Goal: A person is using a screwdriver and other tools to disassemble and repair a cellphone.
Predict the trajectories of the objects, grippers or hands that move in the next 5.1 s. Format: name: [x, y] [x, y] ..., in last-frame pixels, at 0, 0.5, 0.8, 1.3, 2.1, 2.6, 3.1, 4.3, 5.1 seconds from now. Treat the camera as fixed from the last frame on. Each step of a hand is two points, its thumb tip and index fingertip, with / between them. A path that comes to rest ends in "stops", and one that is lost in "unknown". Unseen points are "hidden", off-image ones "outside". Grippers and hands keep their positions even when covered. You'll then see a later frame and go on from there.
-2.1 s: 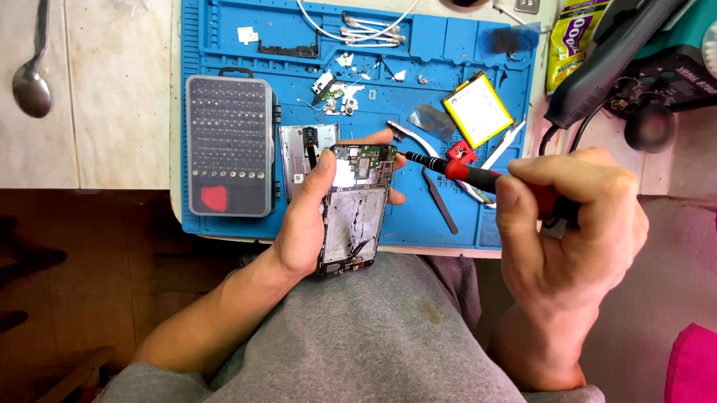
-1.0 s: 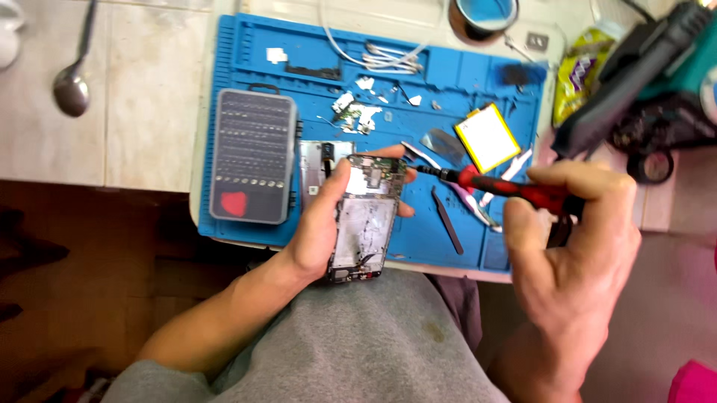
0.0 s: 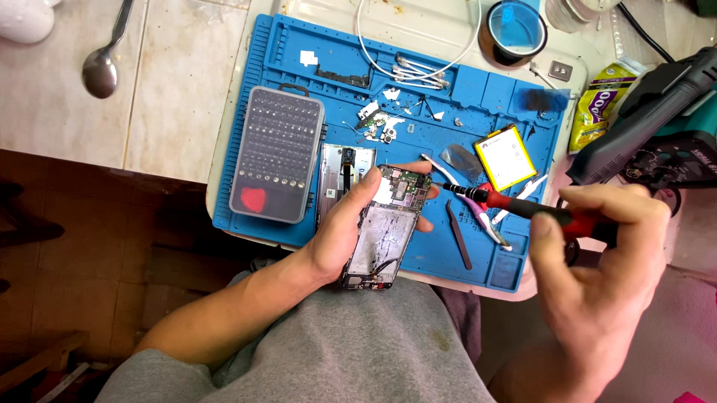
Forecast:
red and black screwdriver: [524, 208] [522, 206] [519, 206] [522, 206] [526, 205] [527, 203] [542, 207] [544, 207] [535, 214]
right hand: [551, 214]/[577, 202] [536, 220]/[571, 191] [542, 213]/[567, 194] [552, 221]/[573, 192] [563, 216]/[581, 186] [559, 221]/[586, 183] [575, 210]/[601, 197] [579, 213]/[601, 200] [555, 217]/[591, 206]

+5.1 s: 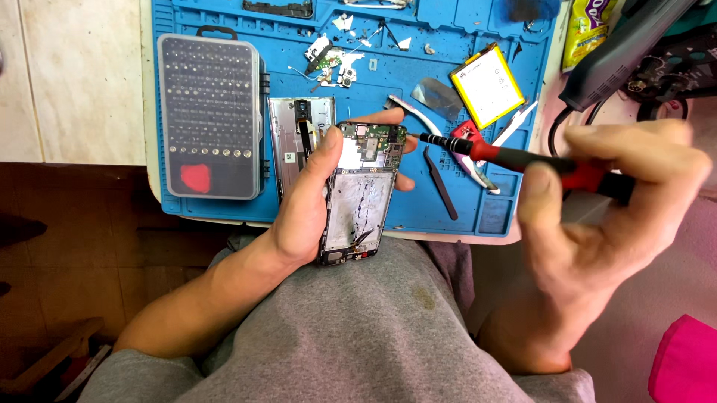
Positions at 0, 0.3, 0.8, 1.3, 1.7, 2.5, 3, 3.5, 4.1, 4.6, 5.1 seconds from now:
opened phone chassis with circuit board: [361, 193] [361, 193] [361, 191] [363, 192] [370, 180] [392, 172] stops
red and black screwdriver: [518, 160] [520, 160] [524, 153] [541, 146] [552, 142] [565, 129] [559, 120] [524, 125] [424, 149] [414, 163] [408, 163]
left hand: [332, 132]/[397, 117] [330, 131]/[397, 118] [330, 130]/[397, 116] [330, 129]/[399, 116] [337, 131]/[393, 108] [376, 98]/[420, 81] [418, 100]/[440, 81] [387, 106]/[409, 83] [420, 168]/[442, 135] [418, 182]/[430, 165] [416, 187]/[420, 161]
right hand: [541, 162]/[587, 142] [554, 150]/[590, 142] [543, 163]/[598, 127] [590, 152]/[621, 130] [611, 150]/[632, 128] [626, 131]/[641, 130] [620, 121]/[633, 118] [588, 133]/[606, 126] [476, 174]/[470, 169] [437, 196]/[453, 181] [438, 196]/[449, 188]

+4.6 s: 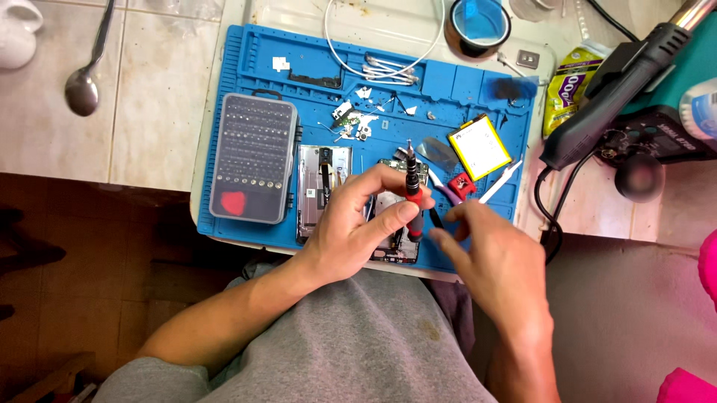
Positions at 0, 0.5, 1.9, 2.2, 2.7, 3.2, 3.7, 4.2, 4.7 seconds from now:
red and black screwdriver: [413, 195] [409, 195] [404, 204] stops
black tweezers: [437, 221] [438, 226] [507, 209] [506, 205] [497, 209] [492, 206] stops
left hand: [416, 209]/[426, 198] [415, 214]/[419, 195] [409, 217]/[397, 200] [407, 216]/[394, 200] [406, 217]/[394, 200] [407, 217]/[393, 201] [406, 218]/[394, 201] [404, 216]/[396, 201] [406, 218]/[399, 204]
right hand: [436, 234]/[450, 221] [437, 235]/[448, 229] [507, 219]/[510, 213] [509, 220]/[513, 215] [496, 221]/[499, 211] [492, 216]/[494, 210] [492, 215]/[495, 209] [492, 215]/[494, 211] [490, 216]/[492, 216]

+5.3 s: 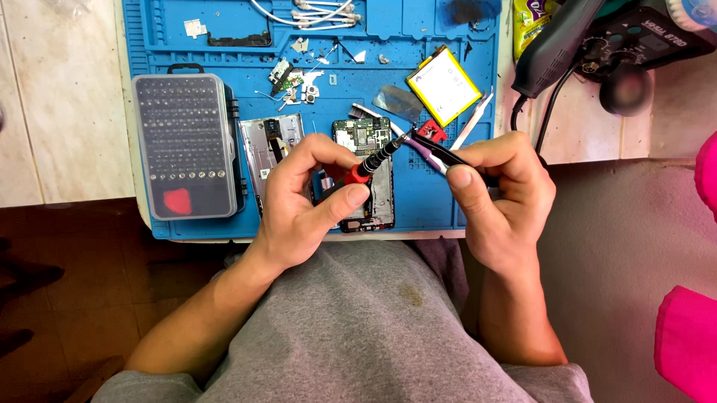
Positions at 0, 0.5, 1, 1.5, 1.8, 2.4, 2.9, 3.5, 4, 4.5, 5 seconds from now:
red and black screwdriver: [357, 174] [353, 165] [353, 164] [350, 165] [349, 165] [350, 164] [323, 147] [326, 145] [432, 120] [473, 102] [473, 134]
black tweezers: [451, 159] [498, 131] [468, 144] [466, 143] [466, 144] [474, 144] [441, 185] [424, 198] stops
left hand: [362, 187]/[357, 171] [356, 181]/[348, 164] [355, 180]/[348, 165] [354, 180]/[346, 163] [353, 179]/[346, 163] [355, 178]/[347, 164] [322, 155]/[324, 149] [335, 156]/[335, 137] [365, 157]/[353, 109] [351, 195]/[336, 92] [348, 189]/[337, 93]
right hand: [460, 168]/[464, 170] [504, 141]/[511, 148] [477, 154]/[484, 158] [473, 154]/[482, 157] [473, 154]/[483, 154] [478, 153]/[487, 152] [451, 191]/[468, 203] [419, 208]/[429, 163] [492, 134]/[481, 134] [519, 136]/[534, 113] [507, 157]/[539, 148]

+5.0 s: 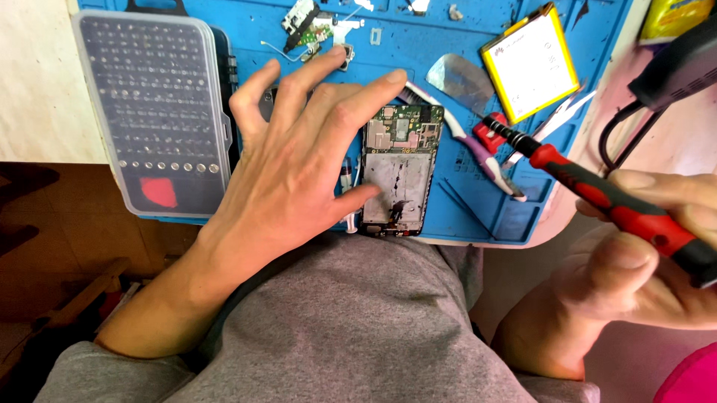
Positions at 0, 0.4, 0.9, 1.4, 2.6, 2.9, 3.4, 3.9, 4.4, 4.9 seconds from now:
red and black screwdriver: [577, 178] [551, 177] [506, 163] [496, 159] [482, 153] [466, 145] [459, 134] [435, 132] [448, 122] [441, 142]
left hand: [378, 190]/[390, 81] [370, 178]/[389, 80] [373, 173]/[390, 79] [374, 176]/[389, 78] [372, 179]/[392, 80] [374, 180]/[393, 83] [370, 182]/[396, 95] [369, 184]/[394, 93] [377, 182]/[393, 96] [414, 174]/[433, 93]
right hand: [631, 245]/[673, 224] [594, 240]/[656, 220] [547, 222]/[616, 196] [531, 207]/[596, 185] [511, 191]/[539, 153] [469, 177]/[578, 174] [447, 142]/[559, 151] [410, 177]/[483, 144] [467, 120]/[502, 124] [460, 164]/[500, 138]

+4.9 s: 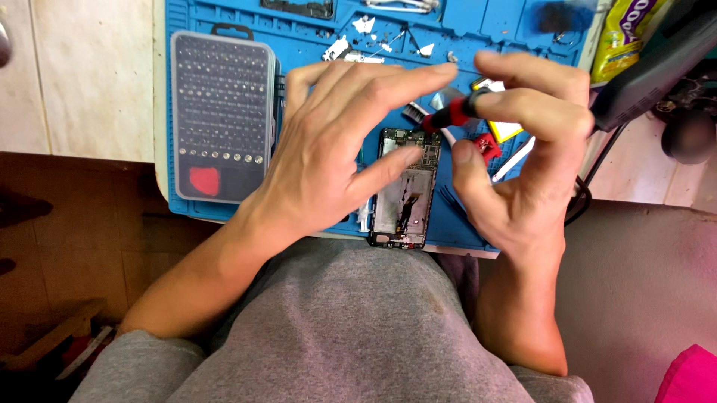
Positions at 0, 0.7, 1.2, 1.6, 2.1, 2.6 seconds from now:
red and black screwdriver: [450, 114] [454, 123] [457, 118] [438, 117] [438, 124] [441, 137]
left hand: [429, 144]/[445, 79] [475, 127]/[484, 104] [447, 114]/[467, 94] [434, 111]/[448, 92] [435, 119]/[445, 99] [439, 133]/[451, 121]
right hand: [464, 134]/[492, 104] [499, 172]/[481, 116] [468, 123]/[471, 106] [436, 111]/[440, 86] [424, 113]/[433, 94] [432, 130]/[446, 121]

